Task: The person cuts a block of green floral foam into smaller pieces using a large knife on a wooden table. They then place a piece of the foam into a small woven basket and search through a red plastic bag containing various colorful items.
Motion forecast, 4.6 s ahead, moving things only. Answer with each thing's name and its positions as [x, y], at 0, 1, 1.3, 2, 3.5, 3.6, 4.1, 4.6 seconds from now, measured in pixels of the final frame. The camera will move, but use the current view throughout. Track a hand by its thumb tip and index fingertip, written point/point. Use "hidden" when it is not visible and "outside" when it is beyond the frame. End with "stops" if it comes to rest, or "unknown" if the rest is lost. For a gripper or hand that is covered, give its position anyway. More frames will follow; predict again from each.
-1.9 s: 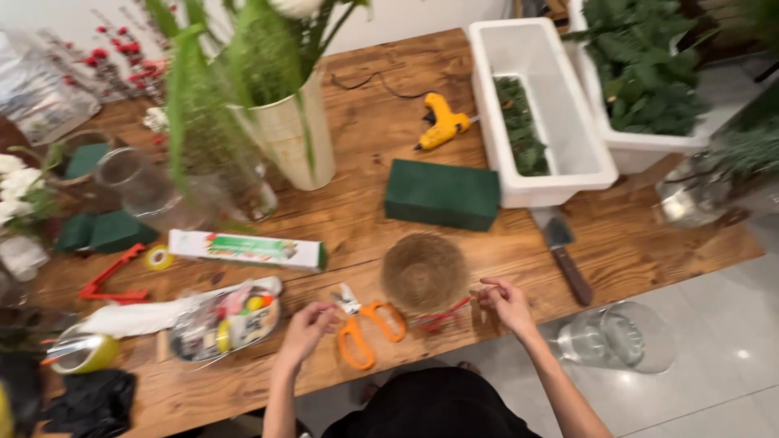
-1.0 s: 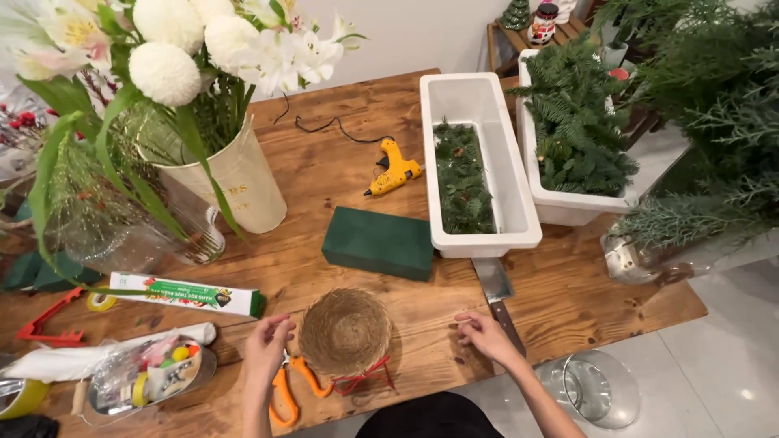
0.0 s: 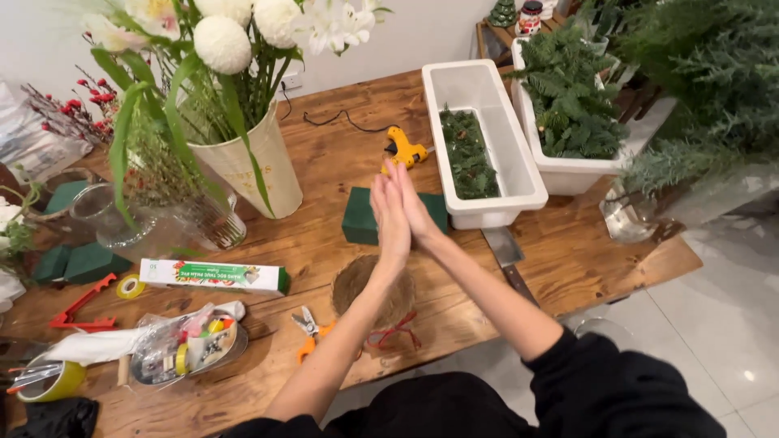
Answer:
large knife with wooden handle: [508, 258] [508, 258] [508, 258] [508, 258] [508, 258] [508, 258] [507, 257] [538, 242]
green floral foam block: [368, 217] [368, 217] [368, 217] [368, 217] [427, 225] [435, 224] [434, 232] [466, 234]
white planter box with a few fir clippings: [482, 141] [482, 141] [493, 142] [479, 96] [489, 98] stops
right hand: [399, 165]/[386, 160] [440, 178]/[437, 175] [484, 221]/[485, 227] [487, 145]/[489, 140] [486, 208]/[470, 253] [493, 213]/[490, 252] [510, 288]/[520, 273] [549, 244]/[540, 270]

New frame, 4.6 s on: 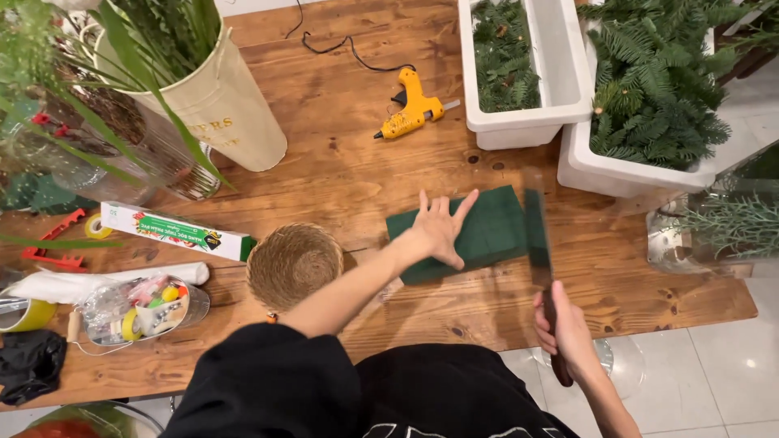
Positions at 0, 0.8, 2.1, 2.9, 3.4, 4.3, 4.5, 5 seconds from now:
large knife with wooden handle: [543, 268] [480, 276] [472, 269] [461, 285] [493, 262] [460, 335] [474, 290] [490, 260]
green floral foam block: [460, 234] [463, 250] [463, 250] [501, 225] [299, 256] [296, 235] [343, 224] [442, 273]
green floral foam half block: hidden hidden hidden [419, 254] [419, 254] [419, 254] [437, 223] [465, 168]
left hand: [462, 270]/[476, 192] [484, 169]/[475, 157] [480, 177]/[471, 168] [511, 266]/[518, 183] [302, 292]/[279, 205] [295, 289]/[265, 182] [344, 285]/[328, 171] [437, 317]/[460, 244]
right hand: [552, 282]/[532, 308] [490, 296]/[484, 325] [481, 283]/[486, 311] [474, 292]/[465, 306] [479, 291]/[495, 307] [500, 363]/[506, 359] [478, 308]/[490, 313] [509, 267]/[501, 302]

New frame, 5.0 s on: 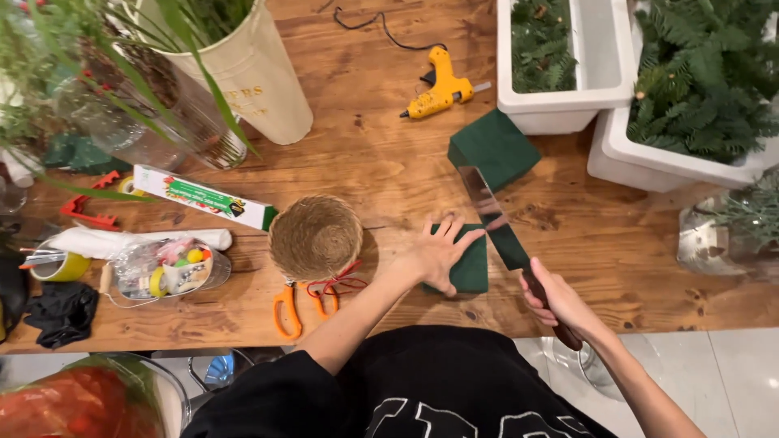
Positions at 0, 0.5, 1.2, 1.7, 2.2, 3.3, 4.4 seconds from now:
large knife with wooden handle: [511, 248] [511, 253] [500, 247] [500, 240] [511, 248] [511, 236] [492, 259]
green floral foam block: [460, 258] [460, 257] [455, 250] [447, 242] [457, 253] [439, 240] [444, 251]
left hand: [452, 301]/[481, 229] [442, 301]/[448, 229] [450, 298]/[436, 236] [447, 293]/[426, 253] [438, 293]/[434, 256] [443, 286]/[420, 232] [437, 292]/[437, 230]
right hand: [531, 255]/[519, 290] [530, 261]/[527, 295] [517, 256]/[514, 286] [523, 252]/[524, 284] [533, 261]/[533, 293] [530, 254]/[522, 285] [505, 267]/[502, 298]

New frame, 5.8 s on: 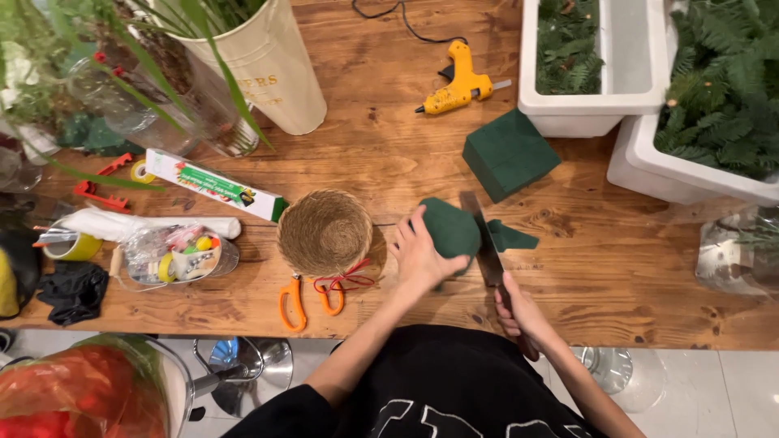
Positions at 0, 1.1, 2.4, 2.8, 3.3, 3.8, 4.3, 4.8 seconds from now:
large knife with wooden handle: [492, 265] [493, 251] [455, 233] [440, 223] stops
green floral foam block: [448, 234] [307, 226] [327, 232] [325, 233] [322, 235] [329, 232] [405, 233] [408, 269]
green foam strip: [435, 313] [435, 313] [435, 313] [435, 313] [435, 313] [435, 311] [449, 298] [485, 250]
bunch of green foam offcuts: [514, 237] [514, 237] [514, 237] [514, 237] [514, 237] [514, 237] [514, 237] [486, 227]
left hand: [465, 263]/[421, 206] [317, 263]/[286, 196] [326, 277]/[325, 212] [325, 277]/[326, 211] [330, 265]/[311, 187] [327, 273]/[316, 200] [388, 289]/[397, 197] [466, 236]/[490, 211]
right hand: [506, 268]/[494, 301] [486, 291]/[497, 306] [458, 270]/[476, 277] [448, 258]/[462, 255] [456, 272]/[463, 247] [439, 327]/[444, 301] [457, 314]/[458, 290] [486, 263]/[493, 250]

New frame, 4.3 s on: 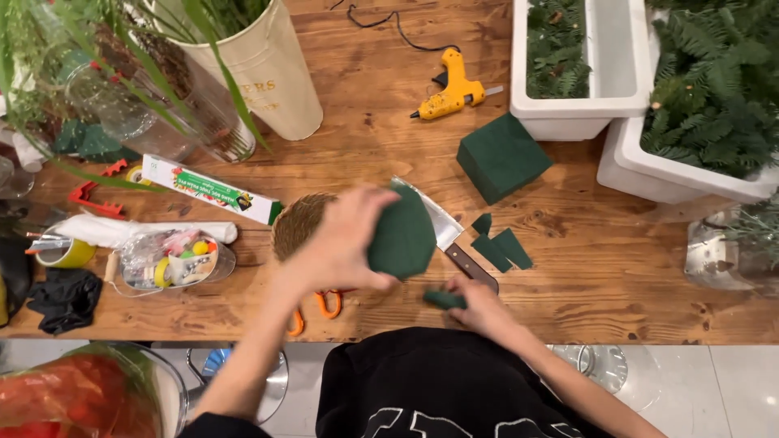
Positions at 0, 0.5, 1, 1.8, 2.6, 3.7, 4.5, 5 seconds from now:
green floral foam block: [400, 232] [404, 271] [404, 271] [404, 271] [404, 271] [404, 271] [407, 272] [545, 331]
green foam strip: [444, 298] [479, 251] [496, 251] [550, 266] outside hidden hidden hidden
bunch of green foam offcuts: [500, 247] [479, 227] [487, 226] [515, 240] outside hidden hidden hidden
left hand: [385, 286]/[393, 195] [461, 236]/[484, 211] [481, 225]/[483, 216] [509, 249]/[504, 240] outside [601, 304]/[594, 292] [424, 323]/[430, 246] [597, 429]/[642, 339]
right hand: [453, 314]/[453, 290] [480, 264]/[487, 250] [497, 263]/[509, 247] [536, 268]/[556, 254] outside [753, 354]/[737, 354] [592, 385]/[588, 377] outside

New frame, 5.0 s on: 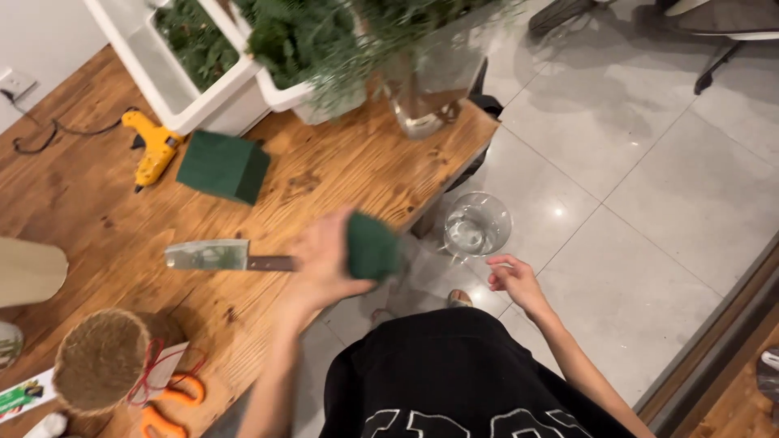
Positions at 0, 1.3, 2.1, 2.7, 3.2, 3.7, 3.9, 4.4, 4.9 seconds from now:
small woven basket with red ribbon: [105, 360] [105, 360] [113, 356] [131, 319] [297, 191] [320, 203] stops
large knife with wooden handle: [231, 257] [231, 257] [231, 263] [248, 276] [231, 269] [222, 286] [229, 297] stops
green floral foam block: [370, 247] [476, 232] [476, 232] [476, 232] [476, 232] [476, 232] [476, 232] hidden hidden
left hand: [375, 292]/[351, 210] [293, 281]/[336, 270] [102, 406]/[98, 398] [111, 355]/[115, 348] [259, 225]/[262, 213] [164, 299]/[174, 323] [121, 397]/[125, 377] [30, 399]/[15, 422] [58, 417]/[26, 429]
right hand: [494, 266]/[488, 262] [336, 308]/[323, 285] [260, 292]/[255, 269] [277, 309]/[274, 288] [275, 303]/[274, 283] [246, 321]/[251, 308] [226, 327]/[212, 328] [189, 364]/[181, 345] [194, 364]/[199, 358]

